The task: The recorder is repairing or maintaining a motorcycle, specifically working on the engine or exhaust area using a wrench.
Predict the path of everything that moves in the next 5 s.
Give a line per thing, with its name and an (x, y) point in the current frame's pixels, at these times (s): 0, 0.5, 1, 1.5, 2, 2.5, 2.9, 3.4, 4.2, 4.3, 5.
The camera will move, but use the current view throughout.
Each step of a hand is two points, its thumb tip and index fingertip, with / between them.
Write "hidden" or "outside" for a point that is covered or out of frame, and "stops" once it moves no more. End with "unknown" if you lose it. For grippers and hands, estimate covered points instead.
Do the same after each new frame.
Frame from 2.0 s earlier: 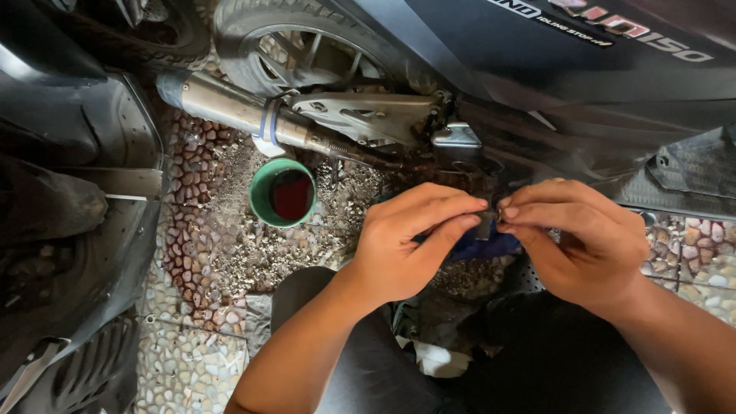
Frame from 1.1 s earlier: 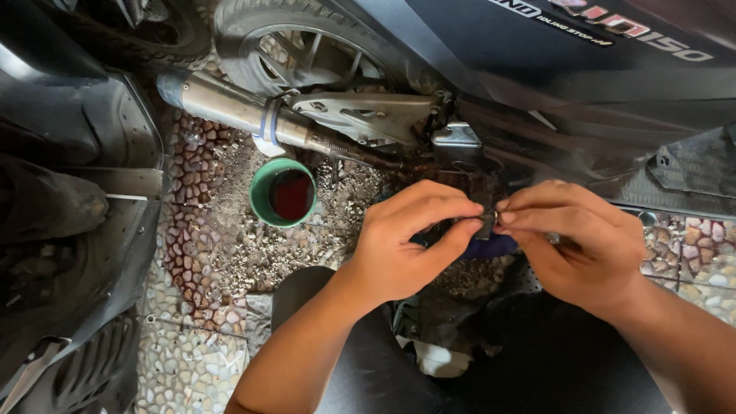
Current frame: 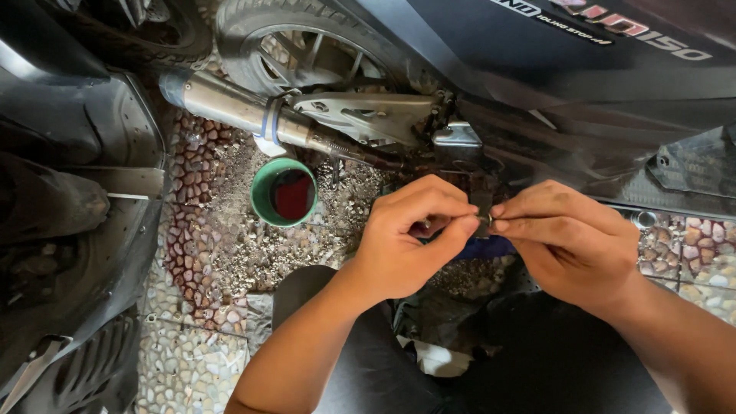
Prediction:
small metal bolt: (486, 217) (492, 212) (489, 214) (489, 195) (431, 235) hidden hidden hidden hidden hidden hidden
silver ring wrench: hidden hidden hidden hidden hidden hidden hidden hidden (460, 219) (458, 213) (435, 213)
left hand: (470, 224)/(471, 214) (466, 213)/(474, 191) (464, 214)/(468, 197) (428, 170)/(438, 164) (332, 123)/(366, 145) (320, 135)/(352, 149) (290, 121)/(322, 140) (407, 144)/(409, 157) (499, 195)/(478, 170) (493, 197)/(471, 170) (468, 205)/(451, 190)
right hand: (502, 222)/(509, 221) (505, 217)/(517, 211) (507, 215)/(513, 213) (501, 199)/(501, 181) (435, 250)/(438, 238) (439, 234)/(443, 226) (448, 242)/(455, 237) (411, 205)/(391, 196) (452, 229)/(450, 223) (448, 229)/(448, 220) (426, 227)/(423, 221)

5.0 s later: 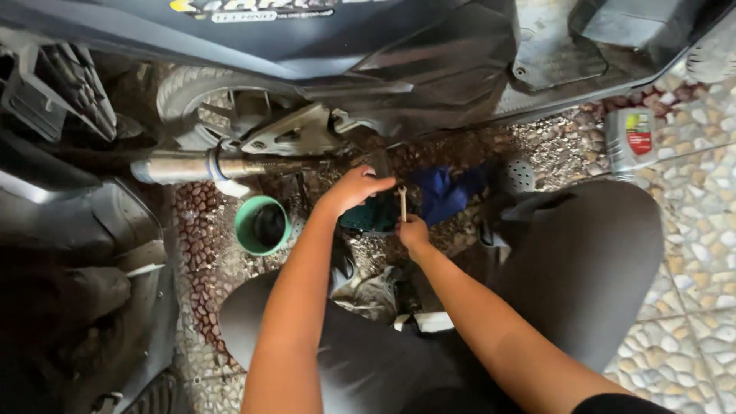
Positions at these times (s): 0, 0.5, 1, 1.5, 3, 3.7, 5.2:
silver ring wrench: (404, 207) hidden hidden hidden hidden hidden (405, 152)
left hand: (389, 182)/(379, 178) (340, 154)/(336, 141) (362, 138)/(352, 108) (363, 121)/(360, 107) (331, 146)/(327, 120) (311, 169)/(312, 162) (282, 170)/(280, 165)
right hand: (401, 222)/(397, 218) (409, 189)/(410, 186) (400, 172)/(404, 163) (416, 165)/(417, 155) (409, 153)/(411, 142) (421, 139)/(414, 142) (422, 171)/(419, 179)

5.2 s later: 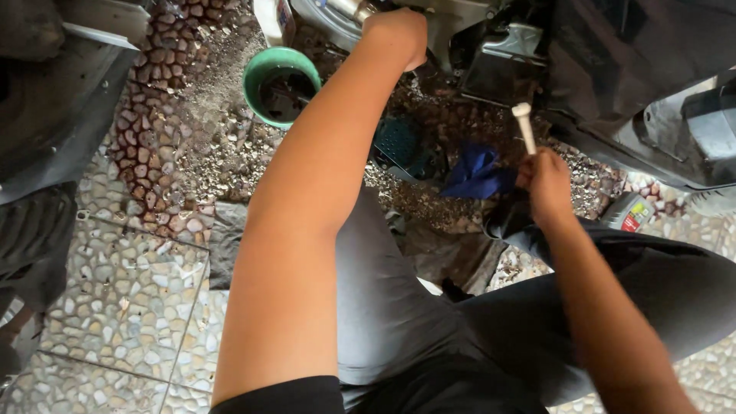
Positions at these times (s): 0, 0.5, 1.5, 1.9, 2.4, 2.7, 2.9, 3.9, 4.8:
silver ring wrench: (527, 133) hidden hidden (529, 115) hidden hidden hidden (535, 103) (492, 153)
left hand: (404, 56)/(400, 48) (499, 121)/(492, 88) (466, 108)/(459, 85) (475, 109)/(470, 88) (471, 108)/(463, 88) (470, 108)/(464, 87) (473, 109)/(467, 85) (467, 115)/(460, 94) (470, 118)/(463, 94)
right hand: (527, 160)/(519, 165) (509, 152)/(503, 147) (511, 127)/(497, 131) (520, 130)/(521, 129) (525, 126)/(521, 122) (525, 123)/(514, 117) (519, 132)/(507, 126) (521, 130)/(523, 124) (495, 162)/(487, 169)

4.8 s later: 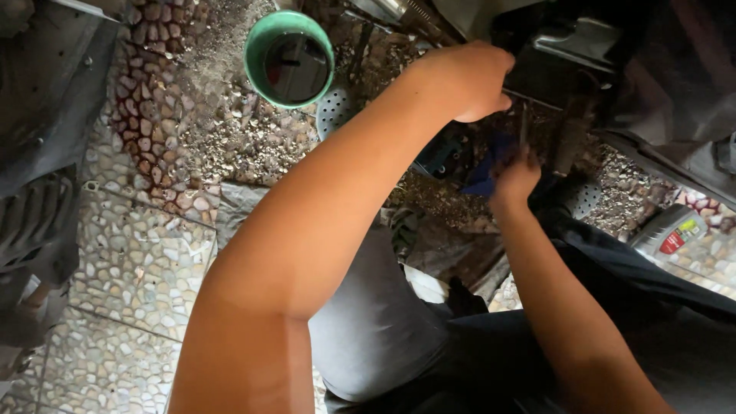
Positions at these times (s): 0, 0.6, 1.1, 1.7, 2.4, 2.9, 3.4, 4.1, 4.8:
silver ring wrench: (523, 132) (589, 174) (547, 181) (516, 156) (536, 98) hidden hidden hidden (535, 148)
left hand: (503, 103)/(499, 67) (493, 102)/(487, 71) (496, 122)/(489, 97) (534, 145)/(528, 156) (536, 111)/(536, 104) (562, 131)/(577, 137) (567, 139)/(584, 137) (568, 154)/(569, 152) (547, 167)/(546, 162)
right hand: (525, 143)/(513, 151) (608, 194)/(603, 193) (566, 201)/(559, 202) (516, 190)/(501, 190) (600, 232)/(595, 194) (612, 229)/(605, 191) (622, 198)/(616, 189) (644, 178)/(647, 183) (609, 199)/(599, 195)

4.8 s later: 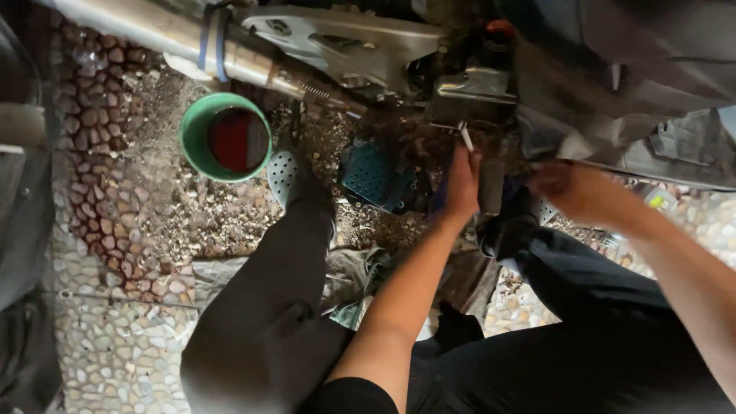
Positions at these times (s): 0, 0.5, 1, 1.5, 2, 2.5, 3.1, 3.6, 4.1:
silver ring wrench: (467, 140) (474, 151) hidden hidden hidden hidden hidden hidden (469, 93)
left hand: (482, 157)/(481, 152) (491, 168)/(496, 166) (473, 132)/(464, 126) (507, 136)/(486, 118) (503, 132)/(493, 104) (496, 125)/(494, 107) (513, 117)/(487, 117) (511, 184)/(514, 145) (413, 220)/(418, 187)
right hand: (539, 182)/(532, 178) (499, 176)/(494, 169) (470, 155)/(482, 130) (474, 132)/(468, 126) (501, 135)/(494, 129) (523, 146)/(516, 140) (543, 148)/(536, 142) (466, 116)/(462, 110) (493, 130)/(484, 123)

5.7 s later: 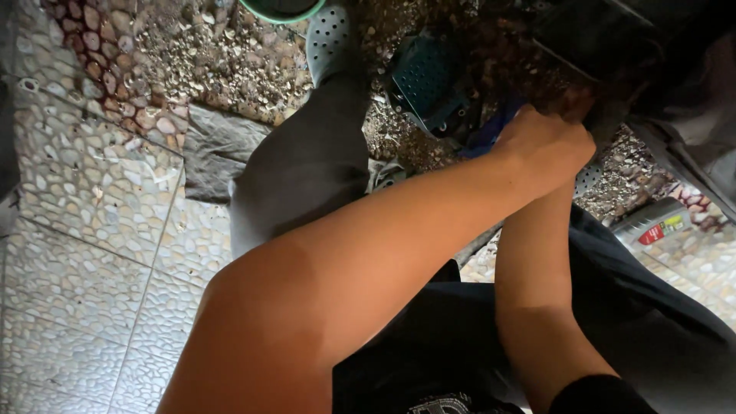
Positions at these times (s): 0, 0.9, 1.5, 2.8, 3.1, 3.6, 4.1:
silver ring wrench: hidden hidden hidden (611, 183) outside outside outside
left hand: (553, 160)/(556, 152) (583, 207)/(574, 189) (568, 217)/(568, 199) (590, 195)/(569, 192) (598, 150)/(579, 141) (625, 64)/(627, 30) (568, 77)/outside
right hand: (534, 104)/(547, 94) (591, 130)/(575, 126) (548, 137)/(548, 121) (654, 209)/(640, 189) outside outside outside

